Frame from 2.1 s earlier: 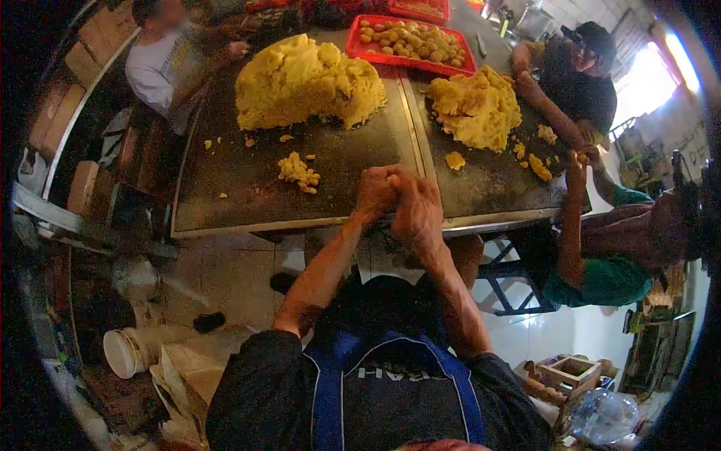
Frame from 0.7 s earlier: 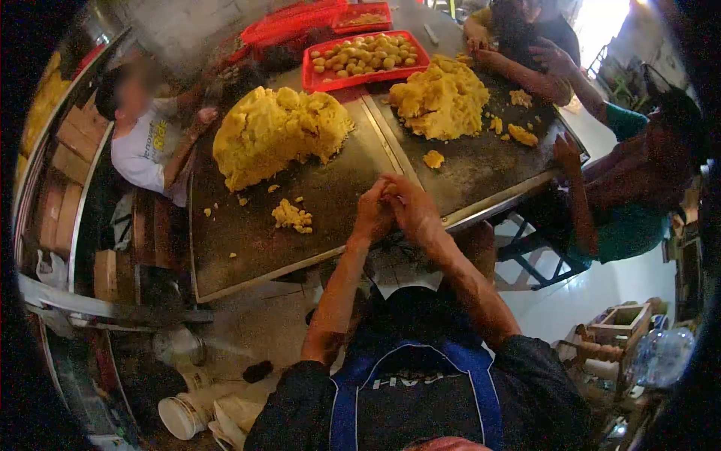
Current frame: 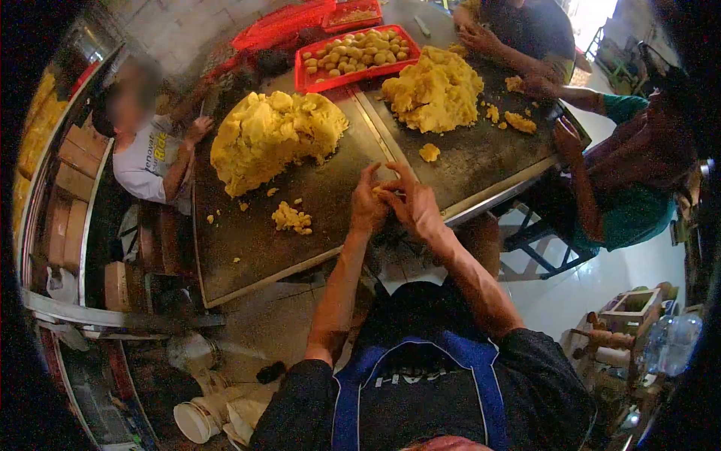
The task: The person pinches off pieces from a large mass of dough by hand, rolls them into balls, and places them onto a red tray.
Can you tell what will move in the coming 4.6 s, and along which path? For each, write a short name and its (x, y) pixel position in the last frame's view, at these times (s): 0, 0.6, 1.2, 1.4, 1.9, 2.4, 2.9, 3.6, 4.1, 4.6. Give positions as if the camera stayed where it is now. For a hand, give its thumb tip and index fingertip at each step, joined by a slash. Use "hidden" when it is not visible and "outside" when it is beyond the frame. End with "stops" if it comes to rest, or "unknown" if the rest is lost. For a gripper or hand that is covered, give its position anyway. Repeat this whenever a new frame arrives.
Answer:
small filled dough ball: (379, 189) (378, 189) (376, 189) (364, 186) (341, 197) (330, 204) (313, 209) (379, 199) (386, 202) (385, 202)
left hand: (387, 184)/(382, 173) (390, 184)/(388, 187) (402, 184)/(391, 180) (384, 177)/(379, 182) (362, 186)/(355, 190) (344, 191)/(343, 198) (315, 195)/(324, 199) (392, 204)/(384, 192) (383, 200)/(383, 191) (391, 202)/(360, 171)
right hand: (390, 200)/(387, 179) (393, 189)/(397, 153) (431, 154)/(428, 138) (433, 136)/(428, 121) (442, 165)/(442, 158) (452, 168)/(451, 158) (357, 202)/(340, 193) (470, 147)/(469, 137) (474, 149)/(473, 142) (474, 150)/(474, 141)

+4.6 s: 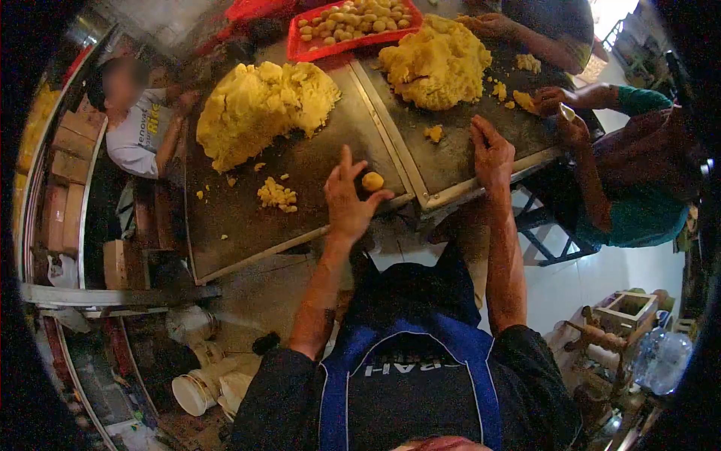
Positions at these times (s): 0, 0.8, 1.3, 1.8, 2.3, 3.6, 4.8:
small filled dough ball: (373, 182) (372, 145) (326, 44) hidden hidden hidden hidden
bunch of small dough pieces: (276, 195) (276, 195) (276, 195) (276, 195) (248, 206) (221, 222) (220, 225)
left hand: (380, 181)/(346, 148) (363, 132)/(373, 117) (311, 29)/(316, 32) (193, 155)/(184, 153) (248, 202)/(250, 202) (212, 222)/(207, 217) (204, 217)/(203, 213)
right hand: (475, 130)/(476, 120) (485, 127)/(489, 119) (487, 129)/(488, 117) (462, 135)/(461, 125) stops

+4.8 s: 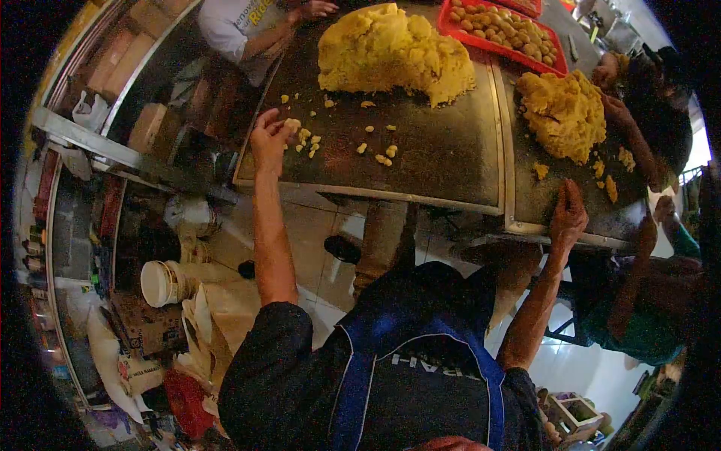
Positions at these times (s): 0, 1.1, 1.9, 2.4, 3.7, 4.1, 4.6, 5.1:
left hand: (289, 121)/(289, 117) (463, 171)/(465, 165) (469, 180)/(471, 171) (496, 163)/(502, 147) (483, 146)/(479, 135) stops
right hand: (563, 189)/(567, 182) (565, 190)/(568, 183) (566, 191)/(570, 181) (578, 188)/(588, 180) (544, 187)/(541, 180) (539, 193)/(537, 184) (570, 189)/(572, 179) (566, 191)/(568, 188)

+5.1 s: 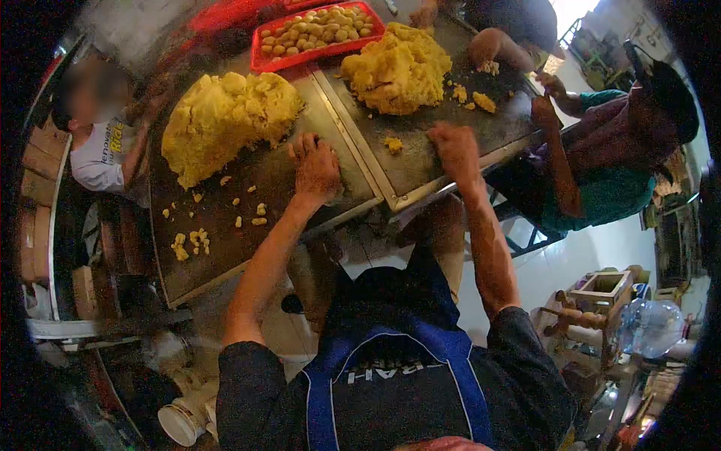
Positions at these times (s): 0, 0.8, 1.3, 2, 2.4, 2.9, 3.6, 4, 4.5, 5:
pale dough wrapper piece: hidden (331, 193) (323, 189) (322, 183) (328, 181) (335, 179) (339, 177) (342, 175) (346, 174) (350, 172)
left hand: (332, 154)/(323, 146) (305, 148)/(292, 136) (324, 183)/(317, 180) (335, 179)/(334, 180) (345, 175)/(341, 179) (345, 172)/(337, 166) (367, 180)/(351, 179) (354, 175)/(348, 172) (355, 175)/(353, 170) (361, 171)/(348, 169)
right hand: (433, 138)/(434, 133) (432, 132)/(432, 134) (339, 200)/(338, 186) (339, 201)/(321, 179) (352, 192)/(339, 160) (351, 187)/(345, 147) (424, 144)/(435, 119) (347, 183)/(345, 146) (356, 195)/(341, 165) (367, 164)/(370, 131)

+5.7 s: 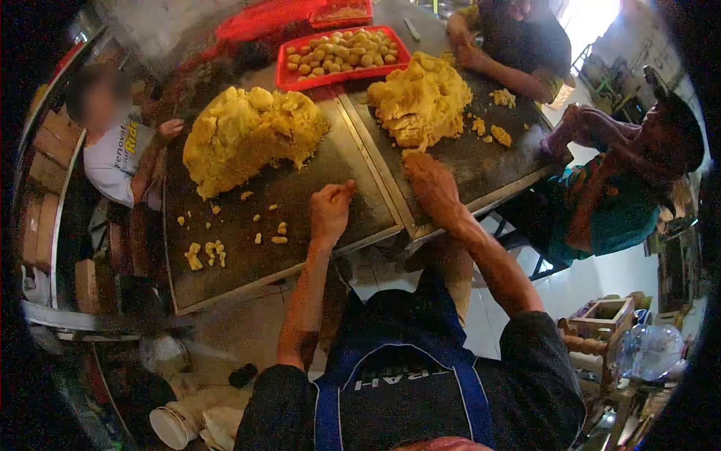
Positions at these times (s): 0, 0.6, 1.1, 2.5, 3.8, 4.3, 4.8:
small yellow dough lump: (410, 154) (414, 152) (404, 166) hidden (434, 163) stops
left hand: (350, 183)/(347, 193) (347, 191)/(348, 201) (335, 186)/(344, 206) (308, 194)/(315, 214) (309, 196)/(316, 210) (310, 192)/(315, 193) (300, 194)/(307, 194)
right hand: (415, 167)/(409, 157) (428, 170)/(427, 160) (406, 183)/(396, 176) (377, 220)/(358, 205) (440, 165)/(436, 157) (445, 167)/(445, 154) (369, 229)/(356, 217)

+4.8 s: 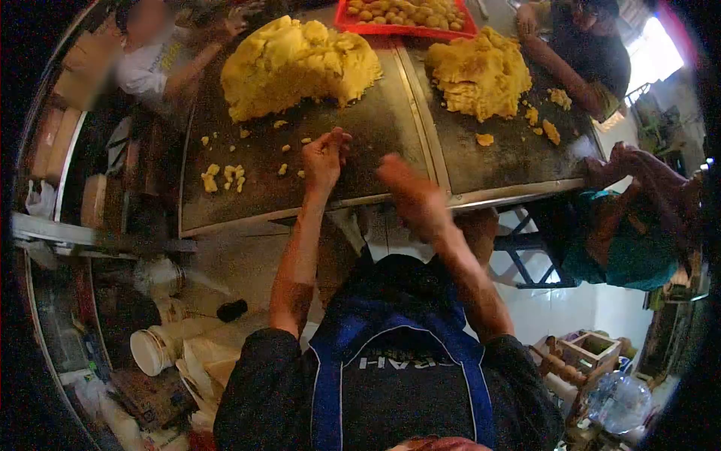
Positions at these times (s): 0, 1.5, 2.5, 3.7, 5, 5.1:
left hand: (340, 131)/(346, 133) (407, 122)/(388, 96) (282, 107)/(274, 98) (279, 159)/(276, 159) (232, 170)/(231, 173) (232, 171)/(232, 172)
right hand: (404, 184)/(394, 167) (515, 146)/(519, 139) (489, 164)/(491, 152) (488, 152)/(494, 143) stops

